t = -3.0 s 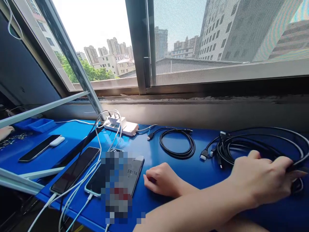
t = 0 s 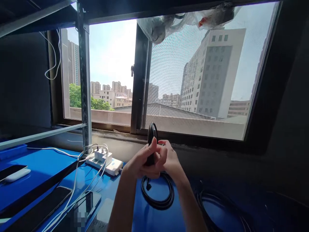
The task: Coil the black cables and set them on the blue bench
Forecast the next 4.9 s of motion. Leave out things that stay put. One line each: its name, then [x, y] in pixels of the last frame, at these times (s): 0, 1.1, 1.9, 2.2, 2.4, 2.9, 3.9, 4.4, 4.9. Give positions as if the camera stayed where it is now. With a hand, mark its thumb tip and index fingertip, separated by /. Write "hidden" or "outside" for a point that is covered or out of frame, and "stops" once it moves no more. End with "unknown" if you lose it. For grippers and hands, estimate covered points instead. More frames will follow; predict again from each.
black HDMI cable: [153, 142] [181, 166] [172, 156] [170, 153] [163, 156] [187, 142] [179, 161] [194, 147] [196, 144]
left hand: [159, 136]/[157, 165] [120, 118]/[128, 131] [163, 127]/[172, 147] [167, 128]/[165, 159] [164, 130]/[160, 154] [164, 137]/[155, 126] [165, 132]/[162, 150] [183, 149]/[184, 166] [188, 151]/[195, 166]

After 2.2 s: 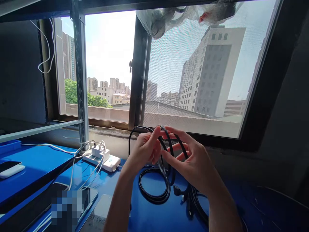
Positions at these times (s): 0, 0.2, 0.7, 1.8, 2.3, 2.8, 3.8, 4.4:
black HDMI cable: [167, 150] [160, 152] [184, 139] [175, 157] [190, 143] [193, 141] [181, 139] [173, 148]
left hand: [164, 125]/[162, 155] [161, 127]/[157, 151] [161, 133]/[153, 123] [162, 129]/[159, 146] [180, 146]/[181, 162] [185, 148]/[191, 162] [164, 128]/[167, 140] [163, 132]/[166, 142]
right hand: [161, 149]/[161, 127] [165, 143]/[159, 132] [195, 130]/[193, 125] [173, 141]/[169, 126] [195, 128]/[199, 120] [193, 132]/[198, 124] [189, 130]/[197, 122] [177, 136]/[180, 129]

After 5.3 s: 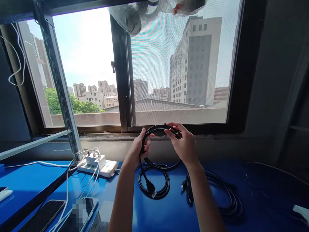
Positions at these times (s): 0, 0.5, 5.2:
black HDMI cable: [162, 147] [162, 147] [150, 144]
left hand: [145, 126]/[155, 136] [155, 125]/[156, 134] [143, 135]/[140, 143]
right hand: [164, 127]/[165, 126] [168, 126]/[169, 120] [151, 134]/[151, 128]

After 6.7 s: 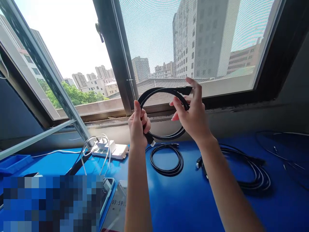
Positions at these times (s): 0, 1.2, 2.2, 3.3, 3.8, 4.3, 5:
black HDMI cable: [163, 113] [163, 131] [167, 158] [167, 162] stops
black HDMI cable: hidden hidden hidden hidden [212, 138] [165, 108] [187, 108]
left hand: [136, 100]/[139, 120] [154, 129]/[151, 136] [154, 150]/[149, 148] unknown
right hand: [172, 99]/[179, 80] [174, 127]/[173, 121] [168, 151]/[178, 146] [182, 114]/[181, 111] [188, 105]/[184, 104] [172, 102]/[169, 111] [189, 77]/[178, 100]

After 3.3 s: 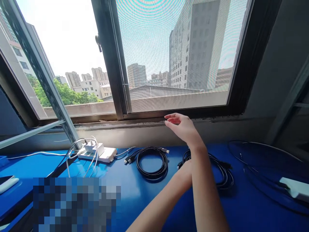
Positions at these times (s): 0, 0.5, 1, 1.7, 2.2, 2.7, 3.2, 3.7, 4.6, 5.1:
black HDMI cable: hidden [188, 144] [146, 117] [159, 119] [157, 118] [150, 127] [148, 127] [149, 126] [171, 142] [175, 123]
right hand: [165, 122]/[163, 120] [168, 115]/[165, 114] [151, 113]/[151, 120] [158, 98]/[156, 112] [216, 85]/[204, 92] [175, 101]/[173, 96] [181, 97]/[172, 107] [224, 86]/[206, 98] [304, 78]/[260, 84] unknown

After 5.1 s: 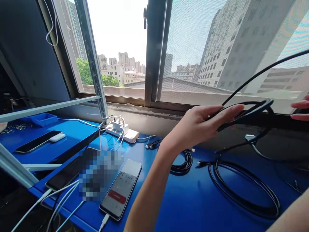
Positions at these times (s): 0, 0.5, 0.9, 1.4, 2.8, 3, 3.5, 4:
black HDMI cable: [249, 116] [252, 116] [238, 110] [243, 123] [236, 106] [235, 115] [207, 116] [220, 114]

